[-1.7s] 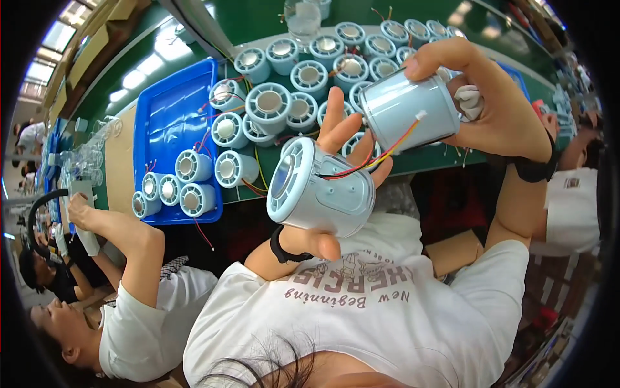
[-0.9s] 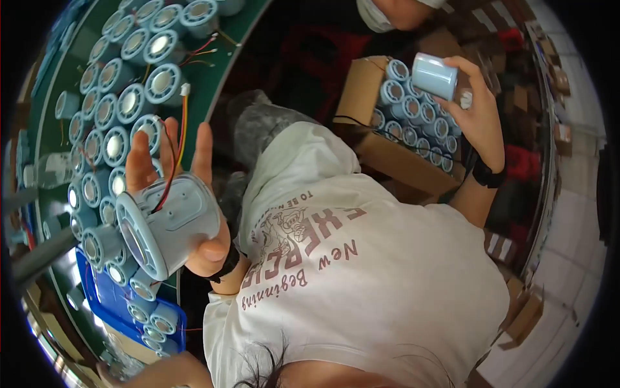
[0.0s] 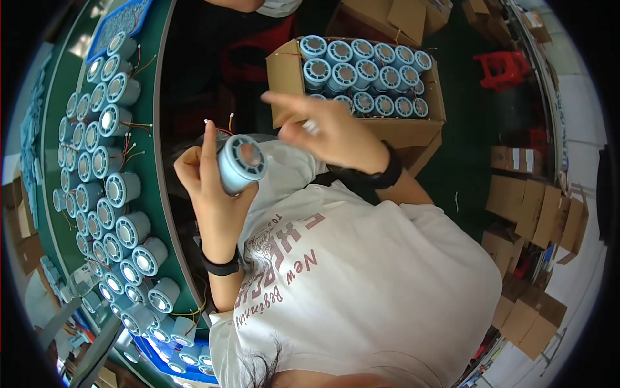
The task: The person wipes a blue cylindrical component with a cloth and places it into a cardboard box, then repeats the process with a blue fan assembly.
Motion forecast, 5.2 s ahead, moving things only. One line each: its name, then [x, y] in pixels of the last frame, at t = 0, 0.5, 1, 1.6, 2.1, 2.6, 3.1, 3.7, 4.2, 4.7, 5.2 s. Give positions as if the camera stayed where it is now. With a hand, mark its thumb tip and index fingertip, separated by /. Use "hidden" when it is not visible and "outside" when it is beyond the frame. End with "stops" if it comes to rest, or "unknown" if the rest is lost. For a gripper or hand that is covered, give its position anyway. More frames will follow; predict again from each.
light blue cylindrical fan assembly: [240, 163] [447, 84] hidden hidden hidden hidden hidden hidden hidden hidden hidden
light blue cylindrical fan assembly: hidden hidden hidden [39, 230] [62, 124] [92, 292] [125, 306] [139, 303] [150, 302] [151, 285] [176, 230]
light blue cylindrical fan assembly: hidden hidden hidden hidden [54, 309] [54, 309] [54, 309] [51, 289] [100, 322] [111, 290] [289, 63]
small white cloth: [311, 127] hidden hidden hidden hidden hidden hidden [35, 235] [80, 262] [105, 221] [342, 51]
left hand: [251, 177]/[211, 126] [271, 174]/[242, 128] [268, 172]/[234, 127] [194, 254]/[169, 251] [161, 294]/[141, 293] [116, 276]/[99, 300] [144, 308]/[116, 295] [133, 317]/[114, 270] [122, 306]/[118, 239] [155, 238]/[105, 275] [153, 258]/[131, 200]
right hand: [277, 136]/[273, 103] [441, 88]/[449, 69] [428, 79]/[432, 60] [36, 171]/[31, 182] [72, 111]/[62, 123] [89, 243]/[91, 275] [53, 232]/[44, 227] [52, 248]/[46, 253] [115, 273]/[100, 281] [151, 246]/[105, 242] [327, 74]/[290, 32]

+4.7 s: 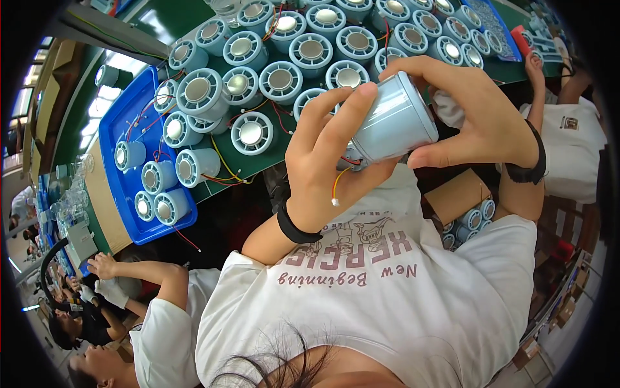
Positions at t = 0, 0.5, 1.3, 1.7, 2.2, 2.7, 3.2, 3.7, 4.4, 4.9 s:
light blue cylindrical fan assembly: [351, 157] [399, 171] [442, 205] [441, 226] [430, 219] [451, 242] [458, 255] hidden hidden hidden
light blue cylindrical fan assembly: [392, 118] [505, 233] hidden hidden hidden hidden [454, 231] [454, 231] hidden hidden
light blue cylindrical fan assembly: hidden hidden hidden hidden hidden hidden hidden hidden outside [358, 102]
small white cloth: [448, 109] [508, 257] hidden hidden [462, 235] [474, 252] hidden hidden hidden hidden
left hand: [392, 148]/[362, 75] [419, 183]/[410, 102] [447, 206]/[439, 161] [425, 276]/[426, 135] [411, 163]/[441, 178] [434, 185]/[442, 219] [426, 160]/[441, 167] [419, 172]/[434, 173] [382, 151]/[404, 135] [384, 160]/[256, 69]
right hand: [414, 166]/[389, 74] [493, 248]/[518, 223] [465, 225]/[488, 207] [413, 269]/[465, 186] [454, 280]/[450, 176] [459, 276]/[457, 212] [451, 253]/[464, 254] [538, 159]/[539, 138] outside [407, 145]/[331, 78]

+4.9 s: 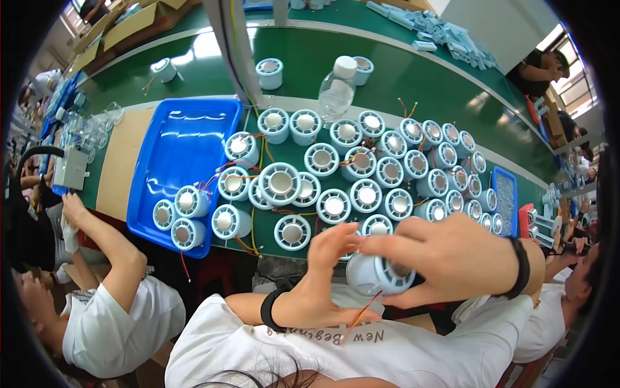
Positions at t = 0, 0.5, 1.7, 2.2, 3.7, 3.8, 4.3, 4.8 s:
light blue cylindrical fan assembly: [380, 271] [321, 269] [355, 294] [341, 315] [323, 294] [321, 291] [335, 290] [389, 314]
light blue cylindrical fan assembly: [360, 70] [360, 70] [389, 290] [381, 288] [330, 177] [334, 176] [341, 176] [341, 176]
small white cloth: hidden hidden [429, 278] [431, 274] hidden hidden [403, 241] [413, 344]
left hand: [374, 303]/[335, 218] [333, 302]/[336, 228] [375, 316]/[381, 256] [346, 274]/[378, 284] [302, 264]/[345, 236] [301, 258]/[343, 232] [307, 245]/[353, 230] [377, 305]/[401, 271]
right hand: [393, 304]/[373, 250] [381, 83]/[370, 51] [392, 300]/[404, 258] [409, 294]/[394, 233] [330, 203]/[349, 168] [334, 200]/[354, 165] [369, 267]/[364, 202] [377, 332]/[417, 293]

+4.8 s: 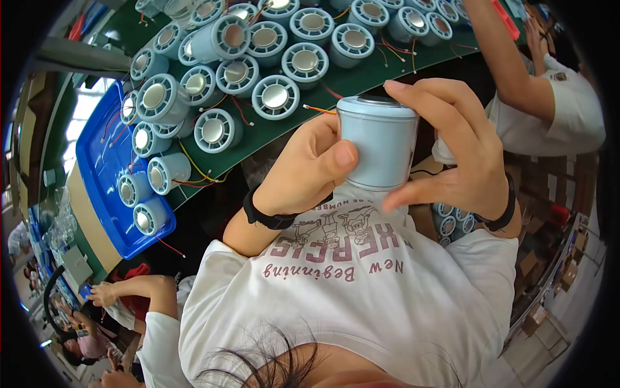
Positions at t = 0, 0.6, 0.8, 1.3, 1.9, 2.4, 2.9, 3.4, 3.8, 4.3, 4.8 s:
light blue cylindrical fan assembly: [377, 142] [476, 227] [456, 254] [455, 241] stops
light blue cylindrical fan assembly: hidden hidden hidden outside outside outside [302, 65] [235, 84] [232, 106] [273, 145] [247, 124]
light blue cylindrical fan assembly: hidden hidden hidden hidden [166, 0] [166, 0] [166, 0] outside outside [323, 59] [344, 89]
small white cloth: [452, 180] [484, 250] [488, 243] [496, 230] hidden hidden hidden hidden hidden [374, 11] [417, 50]
left hand: [343, 135]/[367, 83] [404, 133]/[421, 166] [412, 142]/[427, 170] [414, 151]/[428, 161] [368, 144]/[386, 141] [332, 165]/[349, 110] [312, 114]/[269, 46] [168, 107]/[240, 61] [218, 138]/[244, 51] [286, 240]/[294, 62] [158, 150]/[244, 55]
right hand: [391, 184]/[399, 89] [458, 243]/[488, 219] [446, 258]/[468, 252] [490, 214]/[499, 205] outside outside [270, 28]/[275, 4] outside outside [327, 55]/[334, 31] [392, 130]/[317, 33]

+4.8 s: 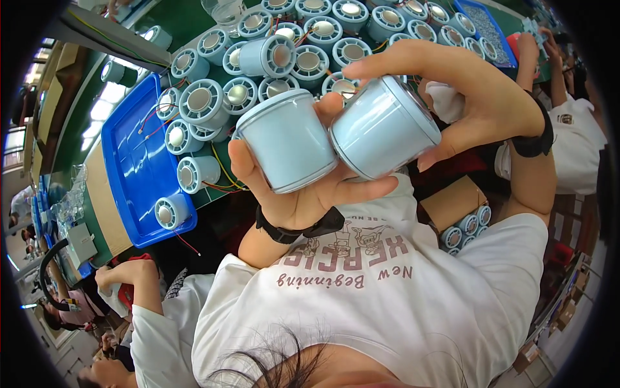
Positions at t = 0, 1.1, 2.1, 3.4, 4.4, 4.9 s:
light blue cylindrical fan assembly: [288, 141] [415, 190] [468, 302] hidden hidden hidden
light blue cylindrical fan assembly: [384, 127] [451, 284] [457, 285] stops
light blue cylindrical fan assembly: hidden hidden hidden outside [307, 100] [291, 150]
left hand: [204, 150]/[299, 81] [431, 234]/[445, 171] [425, 265]/[451, 222] [255, 316]/[267, 345] [354, 146]/[222, 56] [305, 214]/[306, 103]
right hand: [416, 165]/[366, 74] [445, 280]/[457, 280] [460, 303]/[480, 296] unknown

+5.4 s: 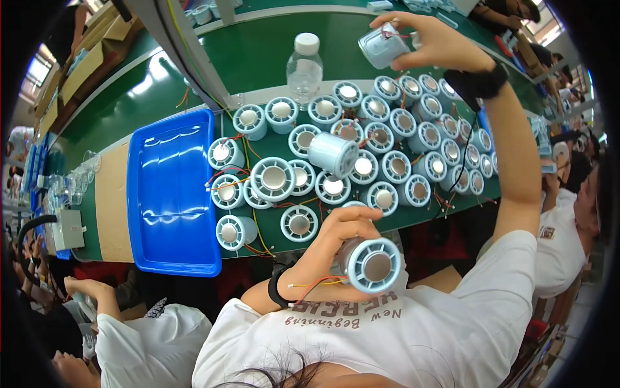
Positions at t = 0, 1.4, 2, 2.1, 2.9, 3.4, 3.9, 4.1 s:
light blue cylindrical fan assembly: [371, 265] [381, 299] [349, 273] [347, 268] [385, 279] [487, 320] [422, 374] [421, 370]
light blue cylindrical fan assembly: [384, 46] [434, 274] [379, 164] stops
small white cloth: [416, 41] [465, 259] [448, 257] [447, 257] [422, 253] hidden hidden hidden
left hand: [375, 293]/[381, 233] [338, 335]/[409, 245] [342, 309]/[362, 215] [337, 300]/[360, 208] [351, 226]/[404, 248] [397, 289]/[419, 281] [412, 296]/[424, 290] [411, 291]/[423, 284]
right hand: [400, 66]/[376, 25] [440, 288]/[429, 245] [382, 184]/[371, 130] [381, 187]/[371, 131] [405, 298]/[383, 243] [486, 329]/[488, 319] [416, 375]/[424, 376] [421, 371]/[432, 365]

